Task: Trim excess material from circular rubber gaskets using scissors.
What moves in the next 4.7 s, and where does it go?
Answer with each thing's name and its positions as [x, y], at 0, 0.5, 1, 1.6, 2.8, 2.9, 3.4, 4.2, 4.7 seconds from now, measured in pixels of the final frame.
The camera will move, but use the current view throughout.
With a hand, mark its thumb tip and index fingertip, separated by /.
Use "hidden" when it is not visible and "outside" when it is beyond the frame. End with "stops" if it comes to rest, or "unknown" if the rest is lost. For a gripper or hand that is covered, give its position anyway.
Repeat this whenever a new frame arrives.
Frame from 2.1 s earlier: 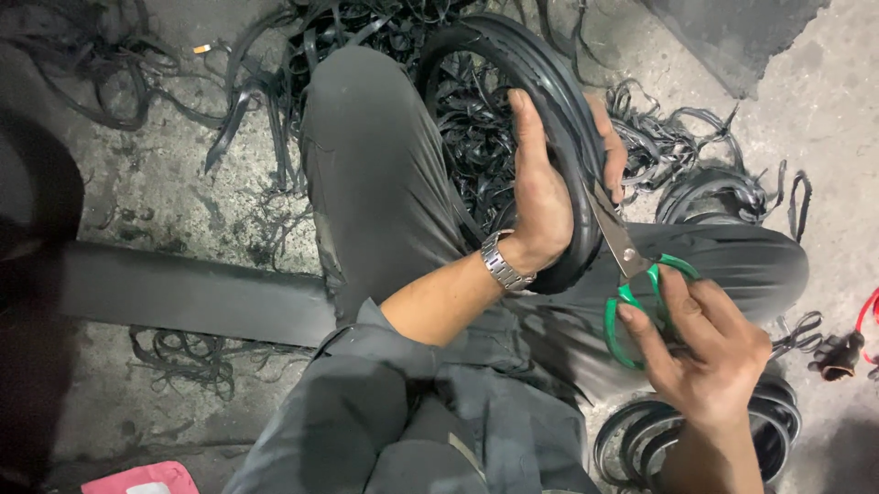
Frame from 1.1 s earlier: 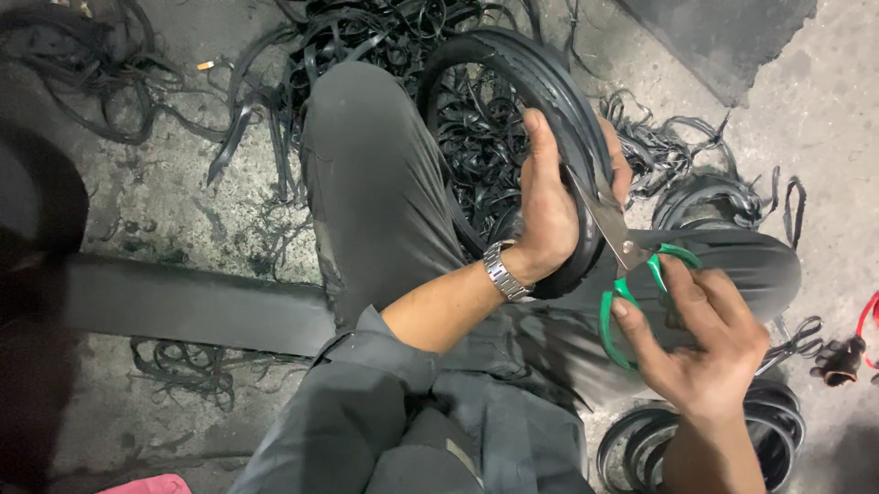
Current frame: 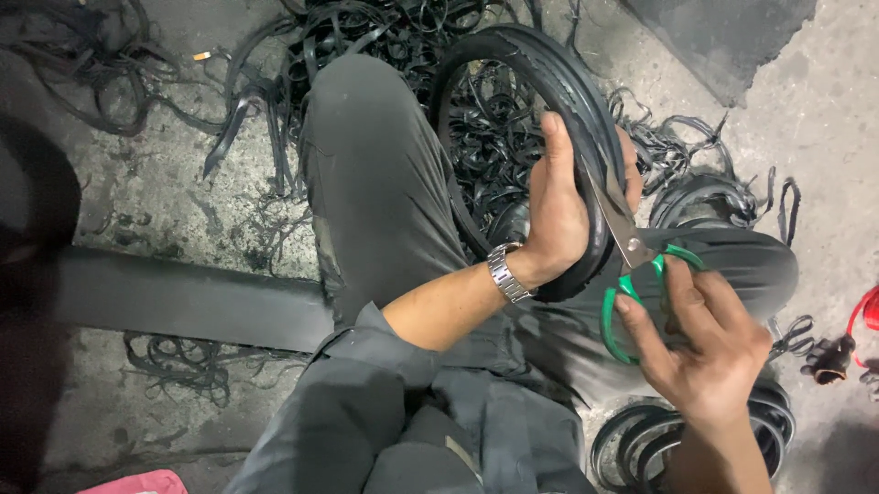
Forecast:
black rubber ring gasket: [530, 161] [532, 164] [547, 176] [563, 162] [504, 146] [503, 146] [502, 146] [534, 156] [546, 172]
green-handled scissors: [636, 252] [663, 258] [796, 217] [647, 260] [607, 287] [605, 288] [610, 287] [816, 188] [783, 207]
thin black rubber strip: hidden hidden hidden hidden [537, 141] [533, 138] [534, 141] [744, 82] hidden
left hand: [537, 118]/[627, 159] [554, 129]/[633, 173] [555, 136]/[633, 182] [534, 110]/[639, 121] [483, 82]/[577, 101] [481, 82]/[573, 96] [486, 87]/[579, 101] [546, 106]/[632, 146] [547, 115]/[625, 159]
right hand: [624, 293]/[671, 256] [661, 298]/[694, 265] [779, 250]/[797, 242] [589, 283]/[645, 270] [591, 317]/[633, 291] [591, 317]/[633, 293] [595, 317]/[639, 292] [828, 229]/[790, 217] [765, 229]/[818, 233]

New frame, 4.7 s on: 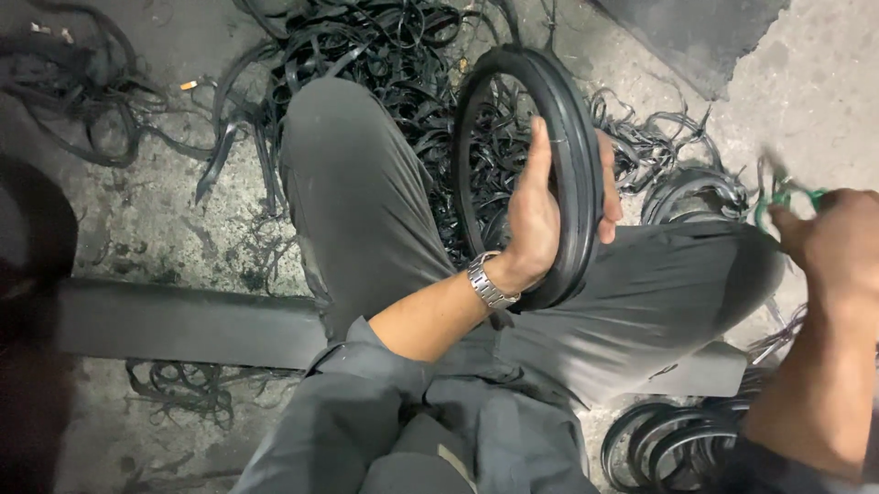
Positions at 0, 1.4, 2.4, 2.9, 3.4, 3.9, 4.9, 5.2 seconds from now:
black rubber ring gasket: [529, 177] [515, 162] [513, 157] [521, 160] [523, 158] [524, 156] [504, 153] [496, 155]
green-handled scissors: [783, 195] [594, 280] [634, 283] [612, 265] [623, 266] [694, 243] [599, 284] [600, 283]
left hand: [526, 121]/[607, 160] [494, 117]/[582, 142] [506, 127]/[588, 149] [519, 134]/[607, 170] [524, 137]/[613, 167] [531, 150]/[616, 186] [477, 87]/[559, 135] [473, 92]/[559, 135]
right hand: [765, 217]/[820, 219] [577, 313]/[628, 282] [615, 325]/[668, 282] [593, 301]/[646, 270] [615, 305]/[658, 275] [658, 284]/[690, 251] [589, 313]/[632, 282] [585, 314]/[634, 286]

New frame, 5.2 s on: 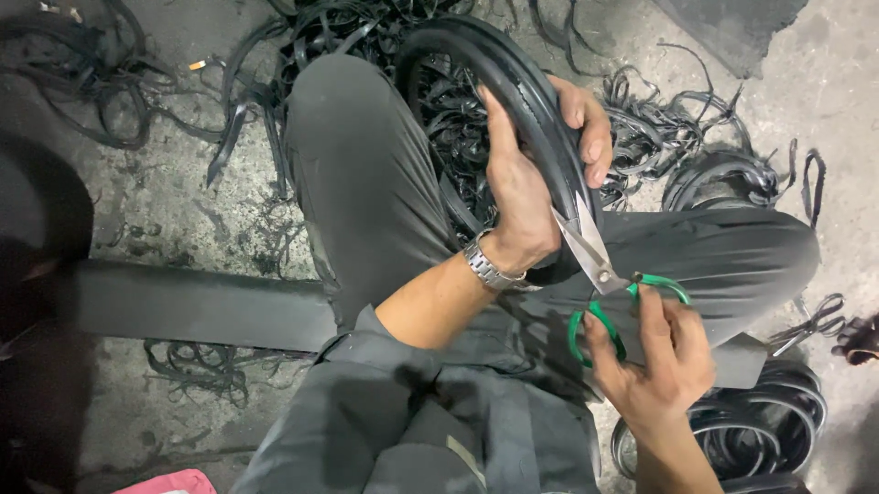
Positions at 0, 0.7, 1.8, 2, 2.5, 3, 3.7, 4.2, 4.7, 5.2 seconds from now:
green-handled scissors: [607, 281] [601, 273] [598, 270] [607, 267] [614, 283] [614, 271] [618, 269] [613, 264] [615, 261] [630, 265]
left hand: [477, 85]/[567, 130] [468, 85]/[559, 129] [462, 89]/[554, 131] [466, 87]/[556, 128] [466, 88]/[559, 126] [481, 99]/[581, 132] [482, 97]/[581, 134] [483, 104]/[587, 141] [485, 104]/[587, 142] [492, 106]/[590, 145]
right hand: [591, 313]/[642, 286] [584, 305]/[635, 273] [582, 302]/[635, 271] [597, 300]/[639, 269] [605, 316]/[647, 282] [599, 306]/[646, 271] [606, 304]/[650, 271] [600, 296]/[649, 261] [604, 296]/[647, 262] [624, 300]/[661, 268]

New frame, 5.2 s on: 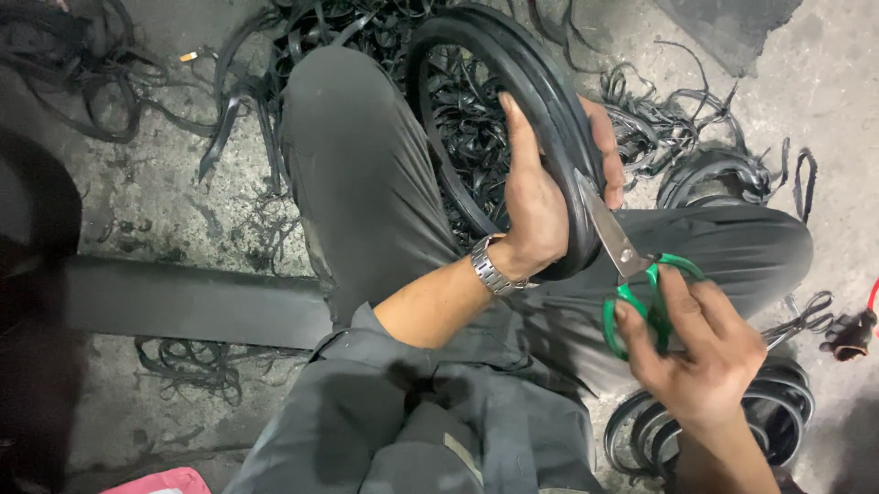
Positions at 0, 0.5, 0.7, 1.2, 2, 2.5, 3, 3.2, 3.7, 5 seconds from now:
black rubber ring gasket: [508, 141] [514, 144] [510, 142] [521, 133] [505, 165] [499, 149] [493, 147] [493, 143] [493, 145] [504, 156]
green-handled scissors: [630, 263] [623, 248] [620, 247] [669, 245] [604, 247] [604, 278] [601, 268] [605, 266] [610, 269] [618, 250]
left hand: [496, 100]/[595, 142] [507, 112]/[610, 157] [506, 112]/[610, 152] [516, 114]/[615, 149] [479, 84]/[555, 138] [478, 72]/[557, 137] [469, 74]/[552, 134] [469, 70]/[552, 133] [469, 77]/[555, 138] [500, 96]/[590, 164]
right hand: [624, 298]/[661, 267] [607, 285]/[663, 252] [607, 286]/[662, 250] [644, 278]/[681, 246] [575, 290]/[609, 259] [589, 307]/[640, 278] [587, 300]/[632, 265] [595, 299]/[634, 266] [604, 302]/[641, 267] [609, 294]/[655, 251]

